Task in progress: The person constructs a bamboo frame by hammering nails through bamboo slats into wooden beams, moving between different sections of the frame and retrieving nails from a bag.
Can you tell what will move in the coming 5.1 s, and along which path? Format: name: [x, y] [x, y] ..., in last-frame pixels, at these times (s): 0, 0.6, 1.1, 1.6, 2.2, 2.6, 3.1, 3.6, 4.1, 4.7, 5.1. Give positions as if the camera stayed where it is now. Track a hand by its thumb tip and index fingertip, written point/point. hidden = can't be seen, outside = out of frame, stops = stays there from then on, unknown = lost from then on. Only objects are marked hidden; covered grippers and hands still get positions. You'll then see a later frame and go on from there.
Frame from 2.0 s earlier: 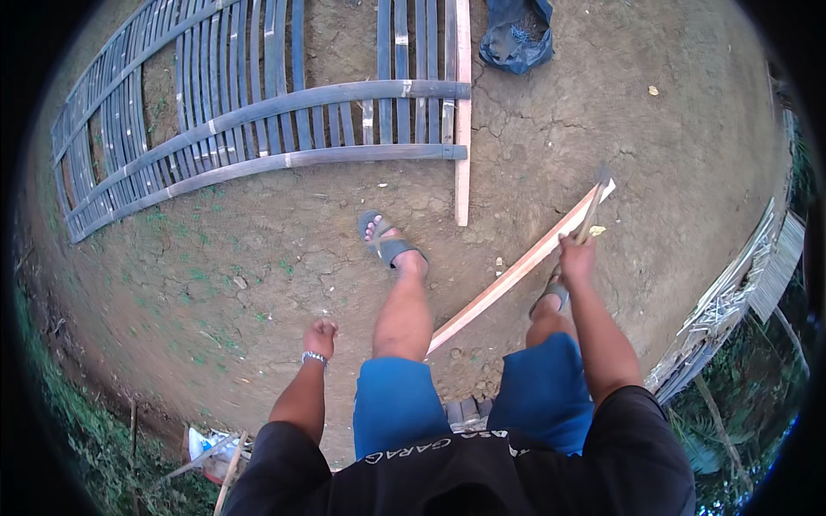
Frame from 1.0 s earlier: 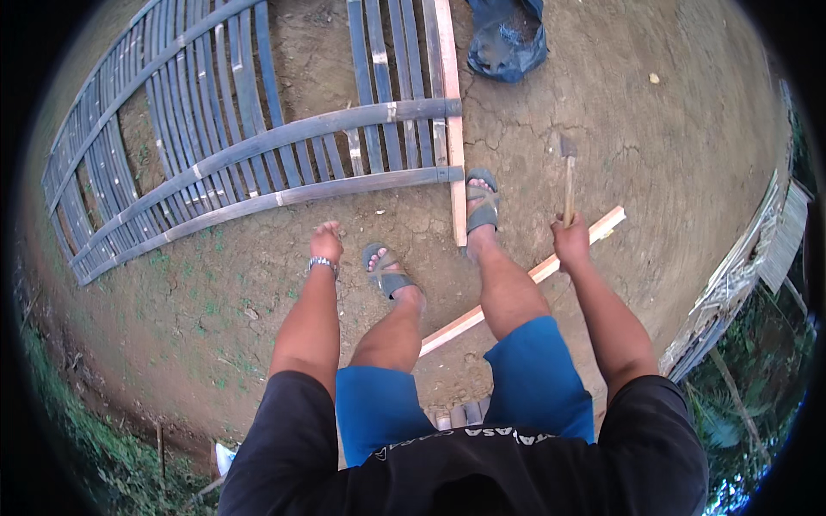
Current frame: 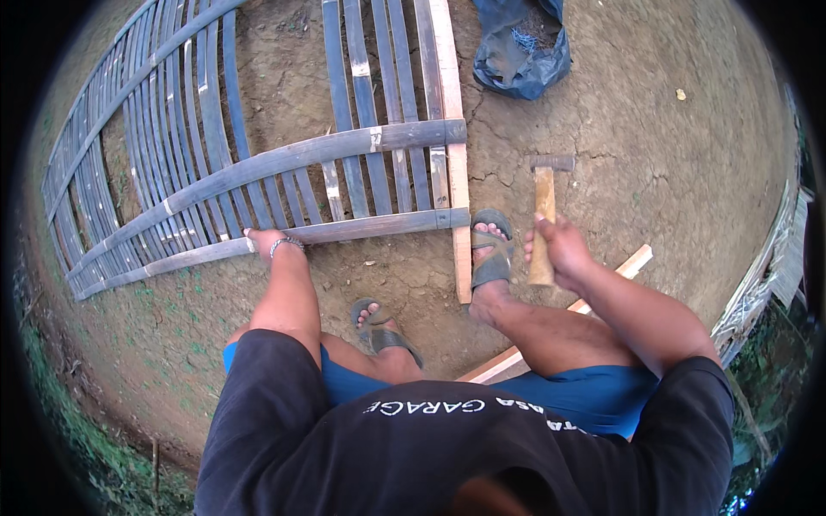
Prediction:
hatchet with wooden handle: [545, 206] [484, 235] [493, 230] [477, 235] [489, 226] [487, 189] [508, 190] [503, 182] [506, 176] [506, 177] [496, 167]
small metal nail: hidden hidden hidden hidden hidden hidden [478, 227] [473, 223] [454, 190] [454, 124] [456, 127]
left hand: [245, 230]/[275, 249] [248, 229]/[278, 248] [248, 231]/[279, 251] [249, 232]/[276, 255] [244, 233]/[247, 234] [448, 199]/[449, 184] [476, 219]/[478, 209] [471, 231]/[472, 222] [455, 192]/[452, 190] [453, 127]/[447, 125] [453, 129]/[447, 126]
right hand: [536, 216]/[535, 219] [478, 247]/[476, 253] [486, 240]/[480, 244] [463, 249]/[464, 250] [480, 243]/[477, 238] [463, 232]/[474, 218] [480, 228]/[492, 217] [481, 224]/[490, 211] [482, 216]/[494, 206] [489, 216]/[496, 205] [503, 203]/[509, 179]

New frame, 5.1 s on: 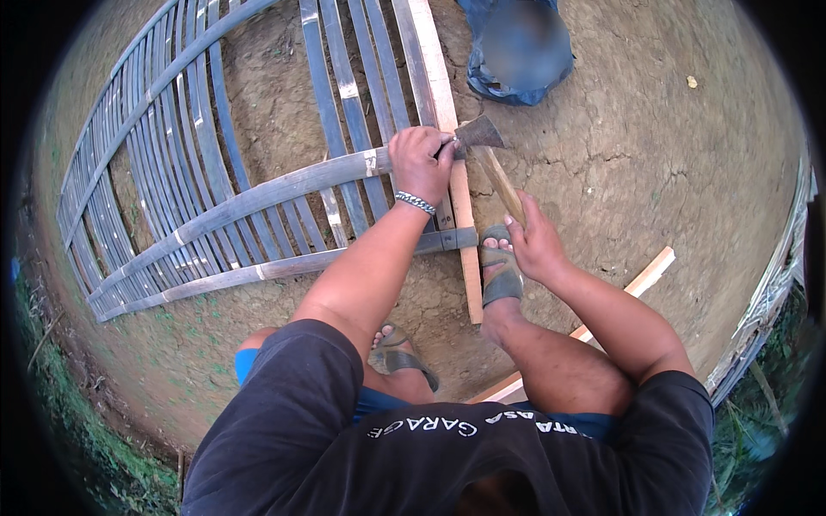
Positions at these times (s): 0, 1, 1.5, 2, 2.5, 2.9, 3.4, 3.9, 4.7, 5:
hatchet with wooden handle: [501, 181] [513, 166] [522, 173] [506, 172] [511, 182] [503, 180] [547, 162] [586, 189] [533, 164] [592, 187]
left hand: [452, 143]/[446, 141] [451, 145]/[447, 142] [453, 145]/[450, 143] [421, 123]/[416, 104] [414, 109]/[400, 81] stops
right hand: [511, 219]/[516, 193] [523, 207]/[523, 174] [526, 207]/[528, 175] [521, 213]/[524, 181] [521, 220]/[526, 191] [525, 209]/[523, 182] [540, 205]/[540, 174] [533, 199]/[532, 172] [528, 200]/[526, 180] [536, 201]/[535, 178]

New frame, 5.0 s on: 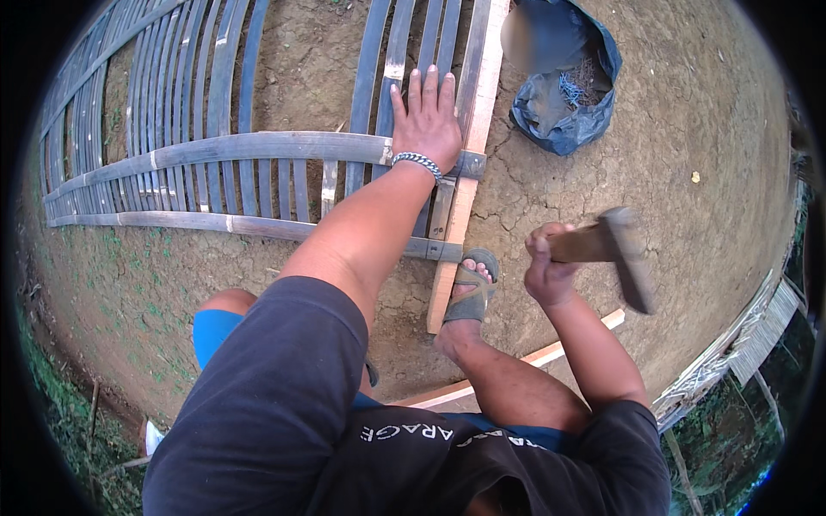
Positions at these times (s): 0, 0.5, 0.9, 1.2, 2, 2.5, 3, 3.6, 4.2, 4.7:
hatchet with wooden handle: [583, 245] [517, 208] [575, 291] [583, 346] [624, 191] [548, 257] [507, 282] [502, 249] [535, 276] [536, 277]
left hand: [449, 112]/[445, 74] [448, 112]/[443, 74] [421, 117]/[403, 79] [392, 181]/[355, 161] [395, 238]/[349, 219] [326, 222]/[298, 255] [313, 205]/[315, 228] stops
right hand: [529, 240]/[535, 220] [527, 246]/[532, 223] [573, 329]/[583, 315] [558, 393]/[566, 387] [613, 212]/[614, 215] [570, 238]/[558, 236] [523, 256]/[515, 256] [527, 224]/[518, 224] [555, 250]/[549, 250] [533, 244]/[527, 246]

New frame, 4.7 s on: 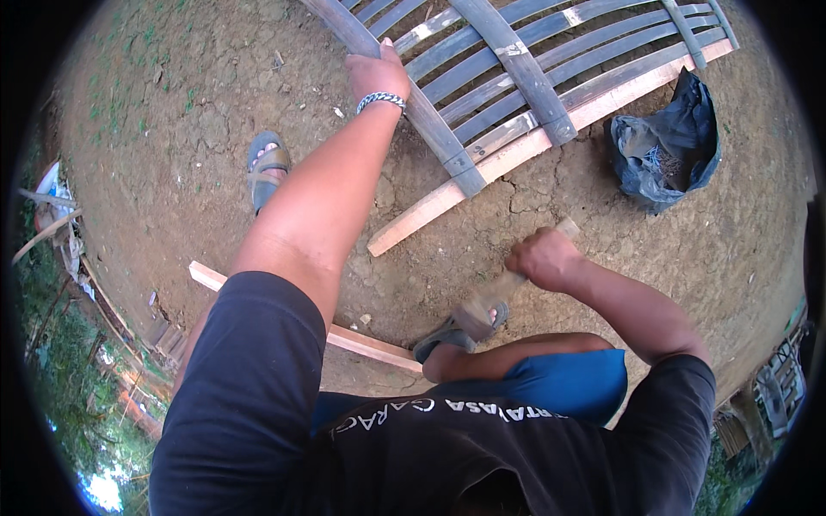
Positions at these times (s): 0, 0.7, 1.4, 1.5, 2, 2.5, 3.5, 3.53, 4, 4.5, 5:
hatchet with wooden handle: [506, 283] [543, 241] [558, 247] stops
small metal nail: hidden hidden hidden hidden [652, 139] [596, 206] [395, 232] [395, 233] [390, 232] [393, 237] [400, 242]
left hand: [387, 40]/[356, 63] [427, 102]/[362, 68] [448, 202]/[448, 131] [446, 202]/[445, 131] [451, 205]/[449, 130] [457, 206]/[458, 130] [451, 214]/[471, 125] [451, 214]/[471, 125] [450, 211]/[469, 128] [450, 209]/[471, 129] [453, 211]/[477, 131]
right hand: [528, 252]/[521, 249] [564, 268]/[567, 249] [658, 153]/[659, 147] [653, 148]/[654, 142] [658, 145]/[655, 139] [597, 208]/[600, 205] [392, 230]/[397, 235] [392, 230]/[397, 236] [389, 231]/[392, 237] [389, 234]/[394, 239] [394, 241]/[398, 246]

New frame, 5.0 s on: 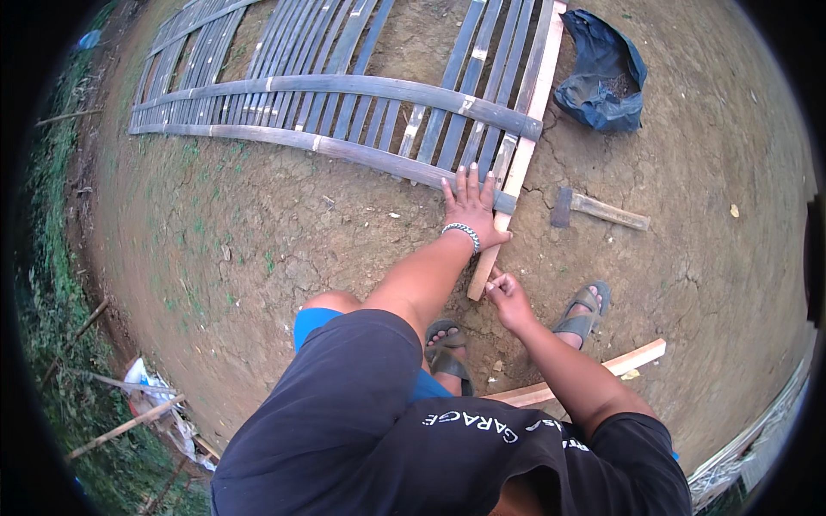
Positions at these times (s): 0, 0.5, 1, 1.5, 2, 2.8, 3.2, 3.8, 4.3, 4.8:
bamboo slat frame with wooden beam: [323, 28] [323, 28] [323, 28] [326, 44] [331, 46] [330, 41] [335, 34] [341, 32] [346, 33] [351, 40]
small metal nail: [488, 285] [481, 292] [476, 288] [470, 290] [469, 281] [461, 283] [471, 285] [474, 275] [476, 279] [488, 275]
left hand: [508, 235]/[484, 171] [486, 208]/[472, 166] [400, 170]/[390, 185] [392, 149]/[391, 174] [394, 151]/[387, 177] [394, 153]/[384, 178] [393, 152]/[385, 171] [392, 151]/[381, 173] [407, 156]/[382, 168] [505, 243]/[474, 175]
right hand: [484, 286]/[488, 289] [478, 291]/[484, 294] [475, 287]/[482, 289] [469, 288]/[478, 290] [467, 283]/[476, 286] [461, 283]/[471, 288] [471, 283]/[478, 286] [473, 276]/[479, 281] [475, 277]/[481, 283] [490, 273]/[492, 278]

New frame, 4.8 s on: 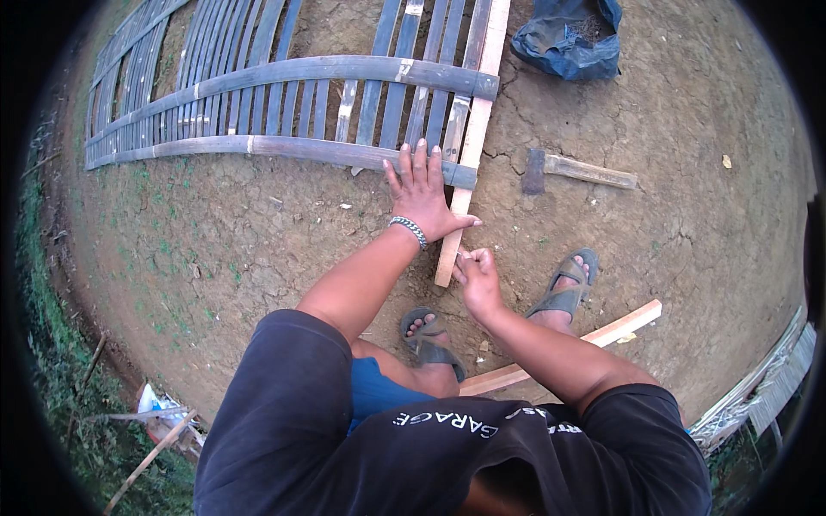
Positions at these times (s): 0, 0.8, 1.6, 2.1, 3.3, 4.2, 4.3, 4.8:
small metal nail: [460, 255] [381, 120] [337, 87] [317, 73] [479, 177] [467, 186] stops
left hand: [474, 220]/[429, 148] [472, 204]/[441, 159] [480, 195]/[429, 167] [471, 198]/[430, 164] [478, 198]/[429, 166] [468, 192]/[457, 179] [469, 192]/[460, 181] [469, 191]/[464, 184]
right hand: [462, 253]/[465, 258] [386, 120]/[395, 115] [314, 60]/[318, 46] [319, 63]/[314, 47] [483, 178]/[485, 173] [473, 185]/[472, 180] [474, 187]/[473, 182] [479, 188]/[480, 174]

